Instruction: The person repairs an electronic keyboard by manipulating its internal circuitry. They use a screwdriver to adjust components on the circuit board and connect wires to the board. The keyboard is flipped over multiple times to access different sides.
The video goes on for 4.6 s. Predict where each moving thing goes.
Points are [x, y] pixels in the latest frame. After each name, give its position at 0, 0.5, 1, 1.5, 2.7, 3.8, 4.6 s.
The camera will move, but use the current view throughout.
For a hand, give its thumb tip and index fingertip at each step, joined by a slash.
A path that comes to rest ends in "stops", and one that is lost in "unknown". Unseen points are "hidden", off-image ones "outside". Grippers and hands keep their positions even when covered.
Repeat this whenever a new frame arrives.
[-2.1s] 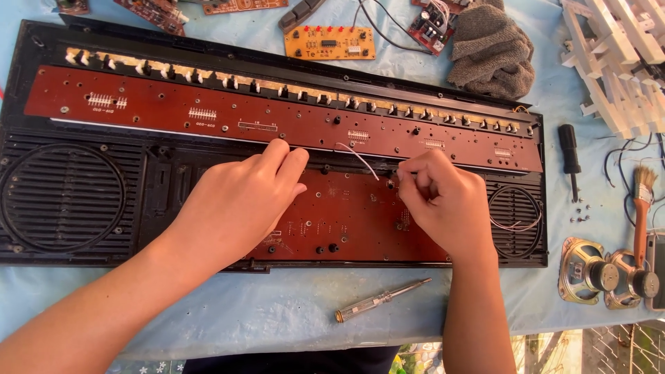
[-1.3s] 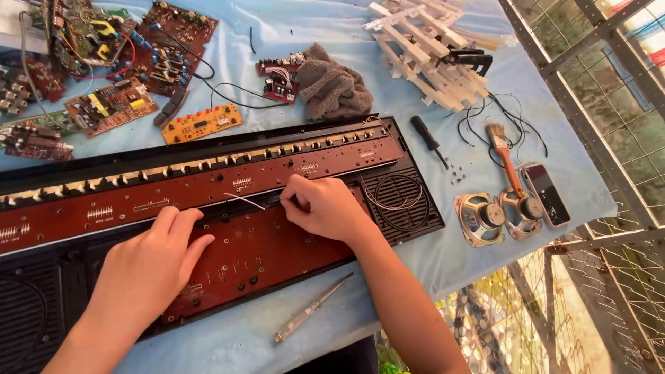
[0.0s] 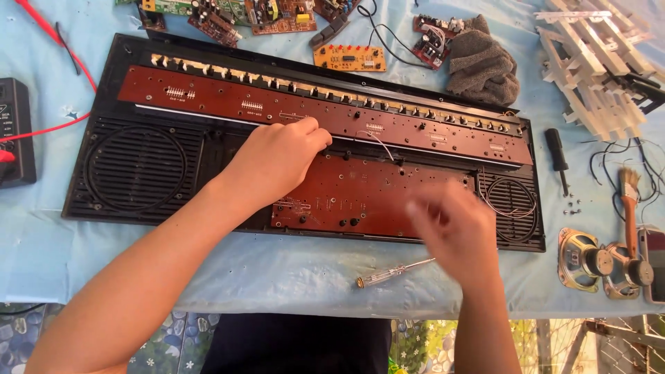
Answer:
short white wire: [380, 142] [364, 145] [364, 150] [362, 147] [361, 148] [369, 149] [373, 145]
right hand: [407, 210]/[406, 200] [372, 161]/[364, 160] [372, 174]/[370, 173] [360, 165]/[360, 163] [359, 166]/[360, 164] [391, 154]/[388, 153] [391, 167]/[388, 167]

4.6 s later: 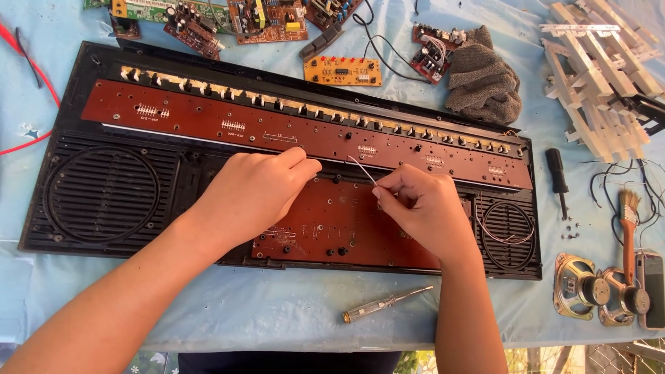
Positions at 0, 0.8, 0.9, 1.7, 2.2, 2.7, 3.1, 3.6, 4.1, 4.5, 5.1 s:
short white wire: [365, 171] [362, 169] [363, 169] [363, 174] [361, 174] [360, 172] [360, 163] [353, 159] [350, 160] [354, 163] [348, 168]
left hand: [295, 177]/[302, 181] [290, 180]/[299, 182] [290, 180]/[299, 182] [290, 180]/[299, 183] [294, 178]/[301, 183] [292, 179]/[299, 183] [288, 179]/[301, 183] [283, 178]/[302, 181] stops
right hand: [383, 195]/[380, 195] [381, 191]/[374, 194] [378, 190]/[373, 191] [378, 198]/[388, 206] [375, 197]/[383, 204] [381, 191]/[380, 186] [370, 182]/[364, 181] [351, 171]/[347, 174] [348, 168]/[345, 174] [349, 175]/[349, 174] [344, 180]/[343, 174]

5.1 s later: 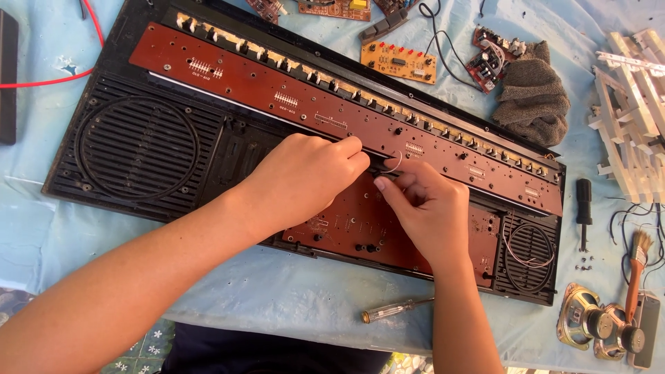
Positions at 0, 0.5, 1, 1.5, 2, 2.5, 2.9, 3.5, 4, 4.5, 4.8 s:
long thin brownish wire: hidden hidden hidden hidden hidden [536, 264] [514, 236] outside [458, 201] [448, 189] [455, 179]
left hand: [323, 164]/[346, 168] [323, 163]/[346, 168] [324, 163]/[346, 168] [369, 166]/[367, 163] [339, 157]/[356, 126] [337, 167]/[358, 134] [339, 171]/[362, 137] [362, 164]/[352, 156] [399, 319]/[380, 209] [393, 202]/[390, 193] [391, 183]/[376, 186]
right hand: [388, 177]/[388, 170] [389, 170]/[389, 168] [386, 168]/[386, 171] [508, 175]/[487, 173] [553, 178]/[562, 179] [562, 276]/[558, 265] [519, 238]/[517, 240] outside [514, 168]/[501, 163] [485, 168]/[474, 174] [503, 158]/[493, 159]

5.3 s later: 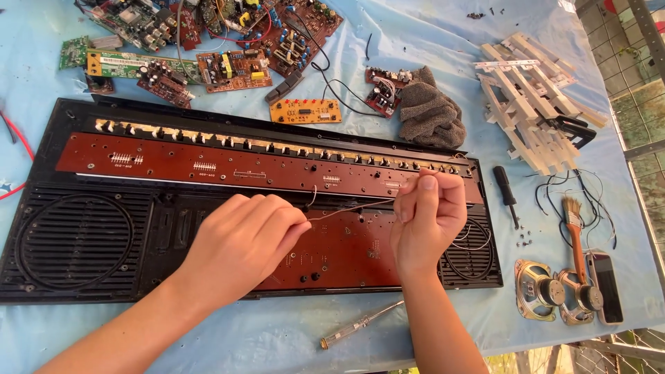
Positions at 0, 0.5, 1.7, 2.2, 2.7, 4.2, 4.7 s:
long thin brownish wire: [359, 207] [384, 209] [326, 241] [318, 245] [321, 247] [317, 239] [325, 235]
left hand: [307, 222]/[295, 226] [298, 261]/[283, 216] [308, 241]/[298, 236] [305, 243]/[304, 244] [306, 243]/[307, 246] [305, 238]/[300, 239] [306, 239]/[304, 226]
right hand: [428, 179]/[421, 180] [424, 186]/[419, 191] [337, 239]/[344, 236] [325, 247]/[327, 244] [328, 248]/[333, 244] [327, 236]/[328, 235] [333, 232]/[331, 231]

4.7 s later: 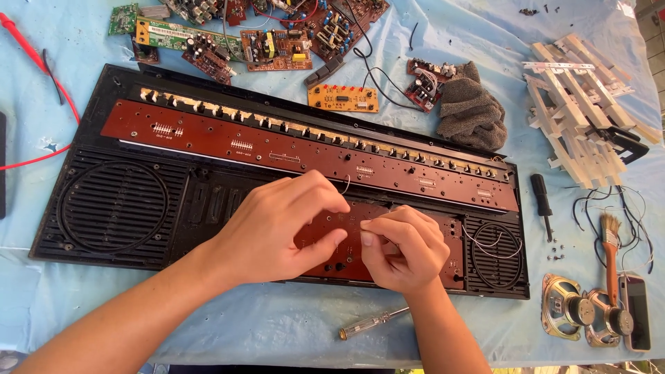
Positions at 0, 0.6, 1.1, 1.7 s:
long thin brownish wire: [361, 229] [349, 232] [353, 228] [351, 202]
left hand: [343, 231]/[343, 218] [342, 224]/[333, 226] [338, 231]/[340, 206] [328, 201]/[317, 207]
right hand: [369, 227]/[367, 225] [356, 229]/[354, 231] [360, 224]/[360, 224] [375, 213]/[373, 208]

